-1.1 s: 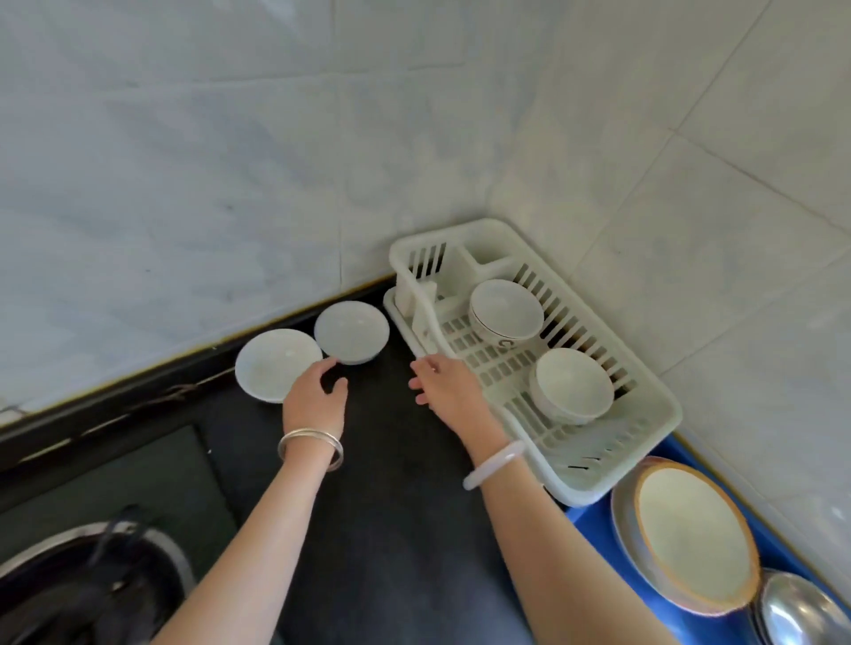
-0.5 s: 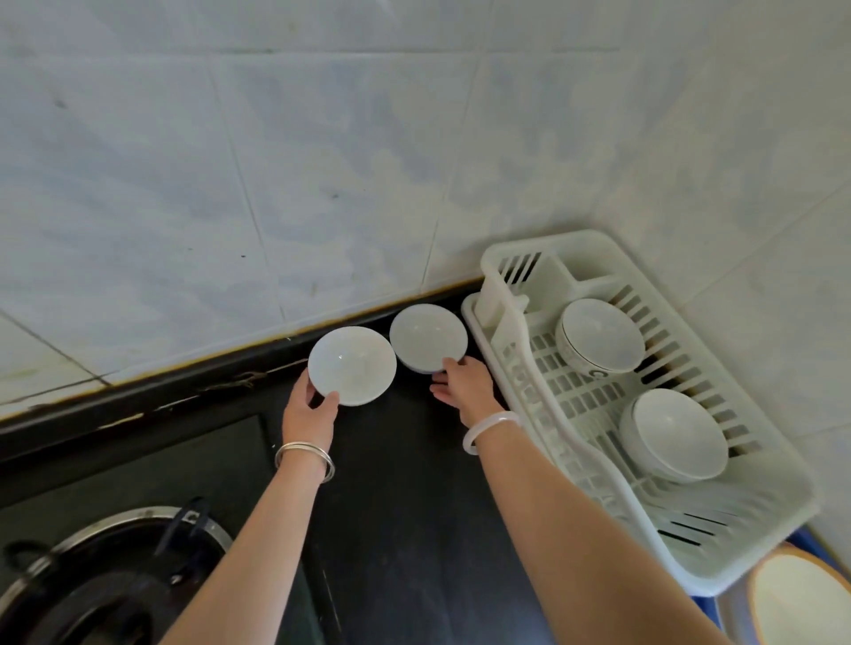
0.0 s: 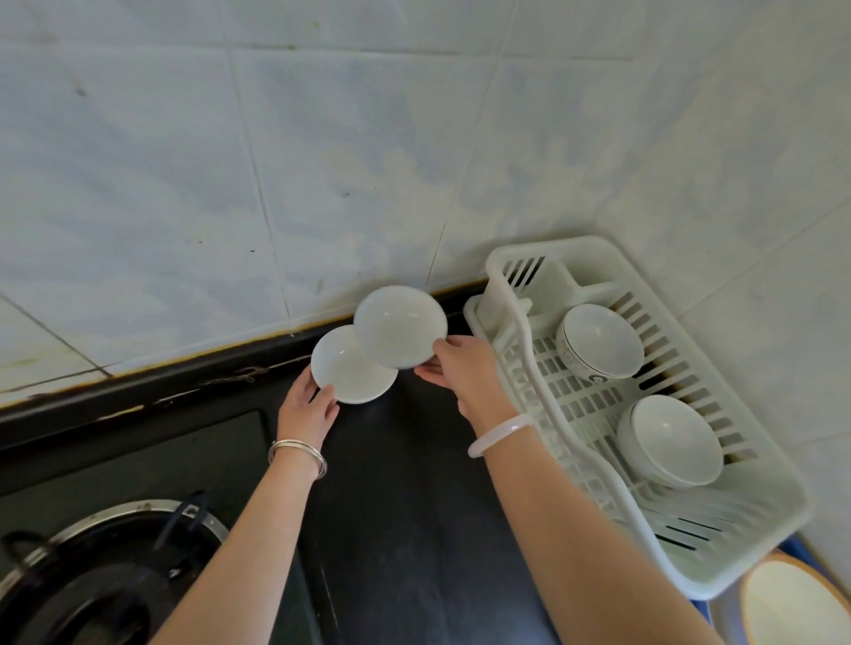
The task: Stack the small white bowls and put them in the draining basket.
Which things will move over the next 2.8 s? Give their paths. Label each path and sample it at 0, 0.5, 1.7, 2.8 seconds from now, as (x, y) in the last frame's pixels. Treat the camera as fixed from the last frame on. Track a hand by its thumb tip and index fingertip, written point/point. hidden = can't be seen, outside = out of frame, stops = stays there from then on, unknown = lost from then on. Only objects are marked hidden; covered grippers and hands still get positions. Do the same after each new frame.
small white bowl: (400, 326) (357, 356) (599, 355) (603, 408)
small white bowl: (351, 367) (355, 372) (592, 373) (596, 419)
left hand: (332, 387)/(318, 362) (322, 370)/(314, 358) (549, 344)/(546, 321) (559, 383)/(562, 379)
right hand: (430, 345)/(426, 340) (392, 363)/(389, 368) (650, 370)/(628, 371) (626, 438)/(622, 444)

